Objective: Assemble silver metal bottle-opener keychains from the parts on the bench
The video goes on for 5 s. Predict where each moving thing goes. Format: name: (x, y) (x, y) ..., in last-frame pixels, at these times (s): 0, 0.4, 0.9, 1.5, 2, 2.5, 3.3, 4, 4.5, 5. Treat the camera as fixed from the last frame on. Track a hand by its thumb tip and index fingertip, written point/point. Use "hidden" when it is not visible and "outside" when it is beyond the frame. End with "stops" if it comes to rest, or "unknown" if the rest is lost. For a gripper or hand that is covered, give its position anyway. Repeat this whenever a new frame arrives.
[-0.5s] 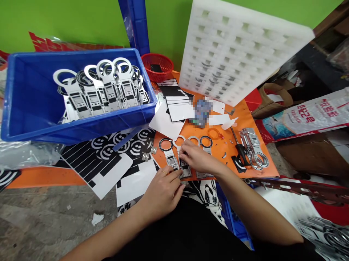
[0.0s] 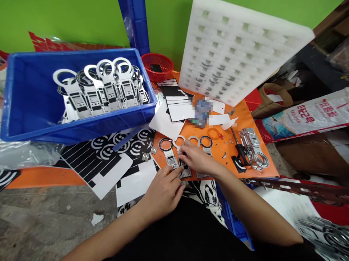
left hand: (183, 185)/(182, 185) (183, 184)/(181, 185) (180, 180)/(184, 182) (175, 175)/(181, 184) (174, 174)/(177, 184) (170, 171)/(169, 187) (179, 185)/(184, 180) stops
right hand: (180, 155)/(182, 158) (180, 154)/(181, 155) (184, 153)/(185, 153) (179, 174)/(178, 177) (178, 172)/(175, 174) (177, 179)/(176, 182) (178, 157)/(178, 160) (177, 157)/(178, 160) (177, 157)/(177, 159) (180, 154)/(177, 154)

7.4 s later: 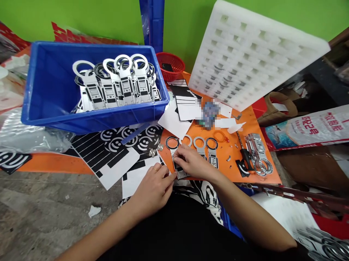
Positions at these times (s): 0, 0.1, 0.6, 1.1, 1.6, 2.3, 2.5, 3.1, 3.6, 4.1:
left hand: (172, 180)/(178, 174) (171, 180)/(178, 173) (173, 181)/(178, 173) (173, 182)/(178, 171) (172, 182)/(177, 172) (171, 181)/(177, 171) (167, 169)/(169, 158) (179, 158)/(179, 161) (171, 158)/(172, 154) (170, 154)/(171, 149)
right hand: (175, 157)/(176, 161) (175, 157)/(176, 160) (175, 157)/(176, 160) (175, 157)/(175, 160) (175, 158)/(174, 159) (191, 161)/(179, 154) (215, 156)/(208, 148) (205, 171)/(201, 165) (176, 176)/(174, 160) (179, 168)/(179, 153)

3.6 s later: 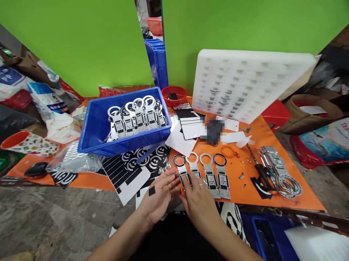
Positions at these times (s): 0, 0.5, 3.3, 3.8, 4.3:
silver keychain with black ring: (184, 174) (189, 172) (205, 191) (204, 191) hidden
right hand: (185, 194)/(181, 177) (186, 186)/(185, 171) (168, 199)/(169, 202) (170, 199)/(162, 202) (171, 201)/(165, 202)

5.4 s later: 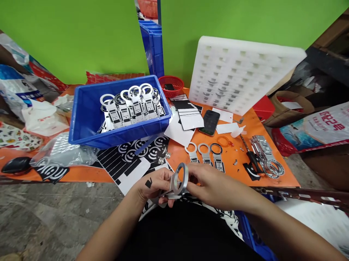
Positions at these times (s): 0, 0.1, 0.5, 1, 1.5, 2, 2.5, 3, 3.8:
silver keychain with black ring: (177, 184) (177, 184) (177, 183) (179, 184) (177, 184) (177, 185) (176, 184) (176, 185) (180, 170)
left hand: (178, 188)/(178, 194) (178, 188)/(178, 195) (178, 187)/(179, 194) (177, 188)/(178, 195) (178, 189)/(177, 197) (178, 188)/(177, 196) (176, 187)/(176, 194) (176, 188)/(174, 194) (176, 167)/(183, 179)

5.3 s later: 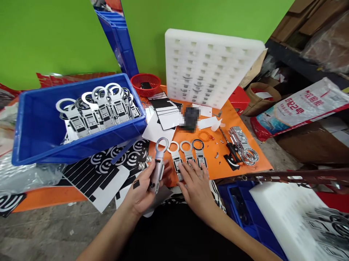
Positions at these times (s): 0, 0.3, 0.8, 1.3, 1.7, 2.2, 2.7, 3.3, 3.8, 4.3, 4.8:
silver keychain with black ring: (159, 165) (158, 166) (165, 172) (168, 171) (169, 170) (166, 170) (166, 170) (160, 171) stops
silver keychain with plain ring: (177, 161) (175, 161) hidden hidden hidden hidden hidden (164, 158) stops
left hand: (156, 160)/(166, 160) (156, 160)/(167, 162) (160, 165)/(171, 167) (165, 165)/(174, 166) (166, 165)/(175, 167) (164, 165)/(175, 165) (163, 164)/(175, 164) (166, 168)/(166, 171) unknown
right hand: (180, 180)/(177, 166) (178, 181)/(174, 164) (186, 167)/(185, 168) (186, 167)/(184, 166) (186, 166)/(184, 166) (185, 164)/(187, 166) (184, 163)/(181, 161) (161, 184)/(161, 190) (159, 185)/(160, 191) (161, 187)/(158, 189) (164, 181)/(166, 175)

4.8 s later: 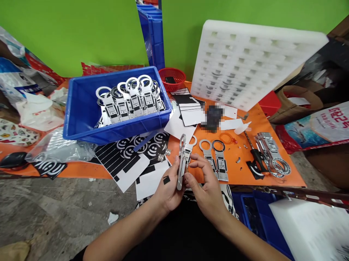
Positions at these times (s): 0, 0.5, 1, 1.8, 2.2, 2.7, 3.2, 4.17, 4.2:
silver keychain with black ring: (182, 162) (181, 162) (179, 162) (188, 167) (187, 163) (189, 162) (193, 162) stops
left hand: (182, 156)/(185, 165) (180, 155)/(185, 164) (178, 154)/(183, 164) (191, 160)/(198, 179) (189, 161)/(193, 171) (195, 161)/(197, 163) (199, 160)/(201, 162) stops
right hand: (187, 174)/(189, 168) (181, 174)/(184, 161) (179, 175)/(182, 161) (189, 164)/(186, 156) (201, 158)/(199, 153) (212, 164)/(211, 152) (207, 165)/(207, 165) stops

